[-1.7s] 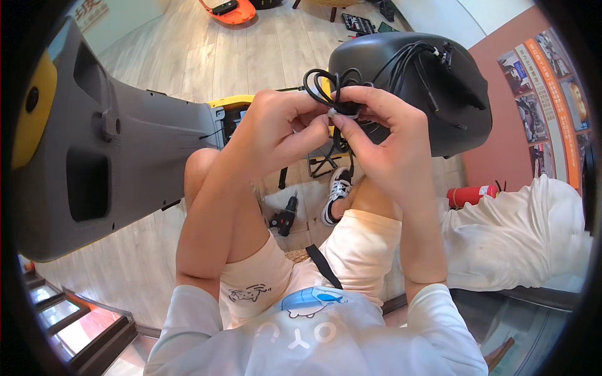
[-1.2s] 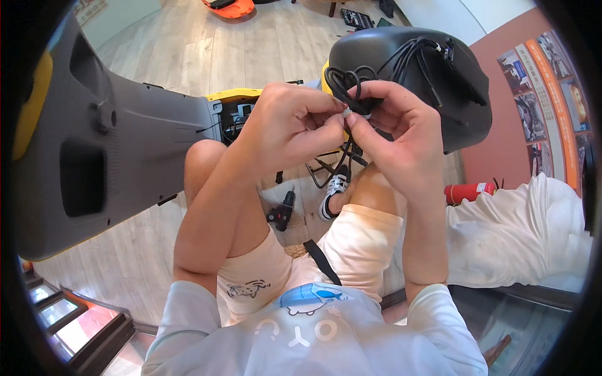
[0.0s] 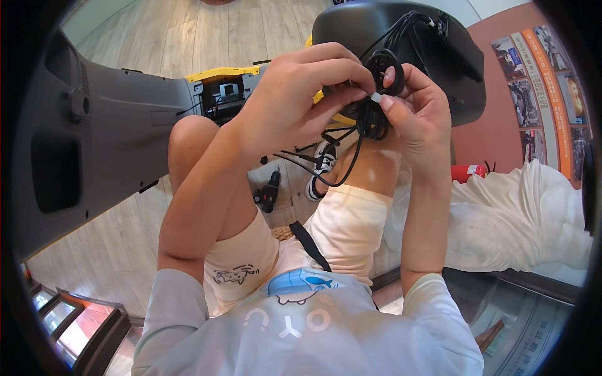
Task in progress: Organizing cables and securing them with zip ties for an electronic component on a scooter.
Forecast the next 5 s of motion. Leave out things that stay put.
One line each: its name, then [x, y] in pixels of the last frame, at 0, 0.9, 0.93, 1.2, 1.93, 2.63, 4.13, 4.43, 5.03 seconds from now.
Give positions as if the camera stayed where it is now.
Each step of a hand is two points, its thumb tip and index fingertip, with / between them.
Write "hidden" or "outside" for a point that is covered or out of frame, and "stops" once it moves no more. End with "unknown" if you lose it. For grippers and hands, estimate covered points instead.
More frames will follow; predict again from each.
black electronic module with bundled cables: [380, 94] [386, 97] [386, 96] [379, 89] [389, 90] [385, 94] [391, 93] [398, 102] [408, 116]
left hand: [356, 94]/[365, 82] [359, 108]/[371, 88] [359, 107]/[371, 88] [354, 98]/[364, 81] [361, 99]/[369, 81] [364, 100]/[368, 94] [370, 105]/[373, 101] [375, 115]/[380, 105] [389, 118]/[399, 107]
right hand: [380, 96]/[382, 77] [383, 102]/[384, 88] [383, 102]/[383, 87] [383, 99]/[384, 75] [387, 93]/[395, 62] [380, 98]/[388, 61] [378, 105]/[389, 68] [386, 114]/[400, 73] [410, 122]/[426, 87]

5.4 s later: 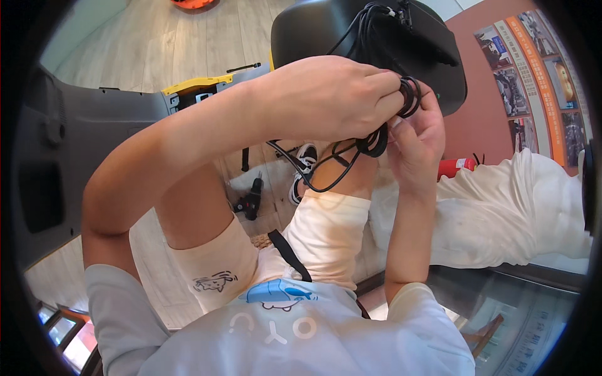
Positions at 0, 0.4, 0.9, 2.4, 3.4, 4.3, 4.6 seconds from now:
black electronic module with bundled cables: [395, 115] [427, 119] [413, 160] [222, 75] [209, 90] [220, 86] [245, 24]
left hand: [358, 124]/[372, 104] [379, 128]/[390, 119] [408, 140]/[419, 133] [197, 67]/[244, 59] [203, 77]/[223, 51] [168, 56]/[254, 72] unknown
right hand: [388, 117]/[403, 82] [405, 121]/[419, 97] [434, 141]/[442, 125] [362, 201]/[364, 198] [315, 234]/[312, 236] [327, 216]/[325, 217] [338, 218]/[336, 217]

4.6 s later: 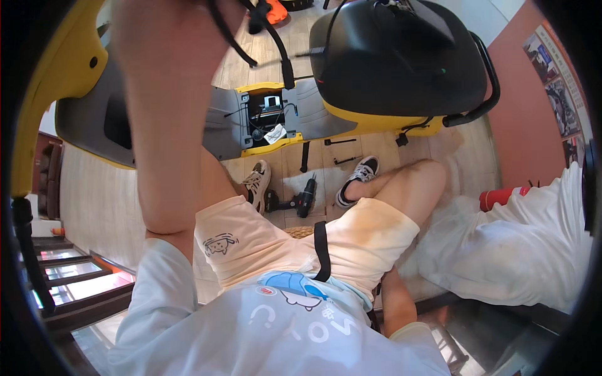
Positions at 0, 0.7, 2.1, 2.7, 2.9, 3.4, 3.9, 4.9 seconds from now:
black electronic module with bundled cables: [249, 19] [211, 213] [348, 222] [363, 215] [362, 212] [360, 212] [360, 213] [339, 209]
left hand: outside [192, 183]/[210, 189] [340, 234]/[340, 248] [355, 230]/[348, 239] [356, 229]/[349, 238] [357, 228]/[350, 236] [353, 228]/[346, 236] [340, 220]/[334, 226]
right hand: [386, 233]/[384, 233] [420, 216]/[421, 213] [354, 234]/[363, 219] [366, 227]/[373, 209] [366, 226]/[373, 209] [365, 224]/[371, 210] [366, 225]/[371, 210] [343, 217]/[350, 204]

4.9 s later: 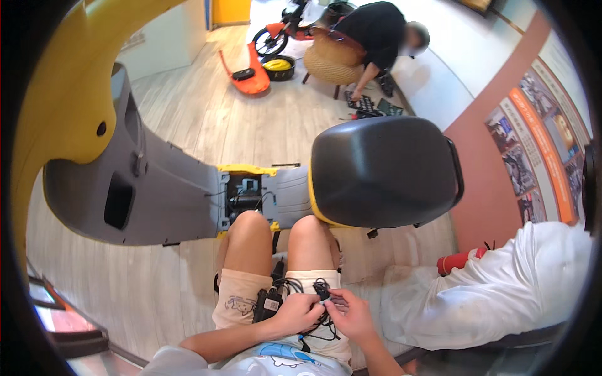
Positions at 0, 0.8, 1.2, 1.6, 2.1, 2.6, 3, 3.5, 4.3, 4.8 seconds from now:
black electronic module with bundled cables: [322, 296] [327, 303] [342, 314] [343, 327] [385, 335] [474, 292] [515, 194] [498, 115] [504, 103] [482, 120]
left hand: [324, 306]/[317, 310] [321, 303]/[315, 309] [320, 320]/[317, 311] [306, 336]/[310, 320] [345, 343]/[345, 320] [483, 270]/[476, 253] [486, 197]/[474, 181] [488, 158]/[483, 151] [505, 107]/[499, 113] [476, 112]/[474, 128]
right hand: [327, 303]/[332, 292] [324, 309]/[337, 297] [337, 317]/[350, 308] [347, 336]/[357, 327] [412, 331]/[419, 325] [475, 295]/[477, 296] [529, 173]/[528, 176] [518, 82]/[513, 87] [511, 100]/[508, 99] [485, 115]/[477, 113]

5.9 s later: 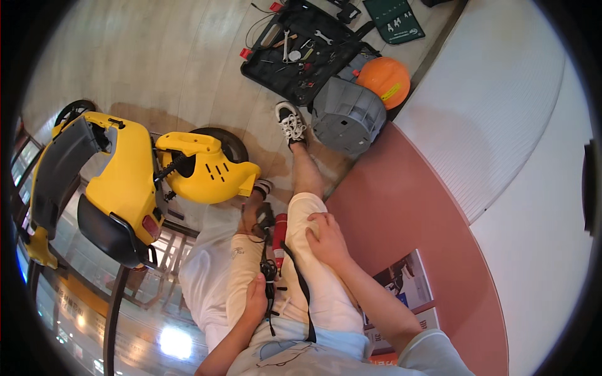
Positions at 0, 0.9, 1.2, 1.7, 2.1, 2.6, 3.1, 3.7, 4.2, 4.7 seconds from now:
black electronic module with bundled cables: [268, 268] [284, 259] [288, 256] [287, 249] [283, 223] [281, 197] [268, 192] [269, 188] [278, 208] [284, 222]
left hand: [258, 273]/[275, 281] [276, 265]/[291, 274] [279, 260]/[294, 269] [280, 253]/[291, 260] [277, 228]/[289, 237] [271, 195]/[281, 196] [257, 188]/[272, 196] [256, 180]/[275, 195] [269, 207]/[276, 207] [263, 218]/[277, 219]
right hand: [309, 231]/[312, 218] [304, 211]/[309, 194] [304, 204]/[309, 188] [301, 197]/[299, 189] [309, 156]/[309, 154] [337, 54]/[335, 48] [317, 65]/[316, 56] [311, 69]/[312, 64] [294, 53]/[306, 48] [297, 54]/[309, 53]

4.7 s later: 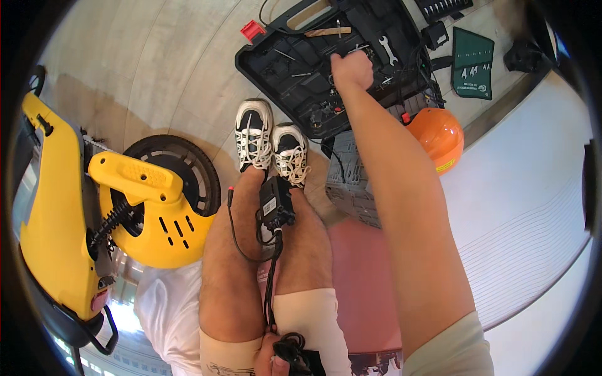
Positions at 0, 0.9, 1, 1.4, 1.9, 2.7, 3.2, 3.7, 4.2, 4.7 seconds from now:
black electronic module with bundled cables: [288, 346] [286, 350] [283, 349] [264, 324] [274, 356] hidden hidden hidden hidden hidden
left hand: [263, 346]/[272, 328] [271, 358]/[281, 334] [270, 359]/[278, 333] [254, 337]/[273, 330] outside/[287, 372] unknown
right hand: [335, 56]/[352, 60] [299, 73]/[303, 63] [301, 71]/[303, 64] [302, 119]/[308, 112] [292, 338]/[276, 328] unknown

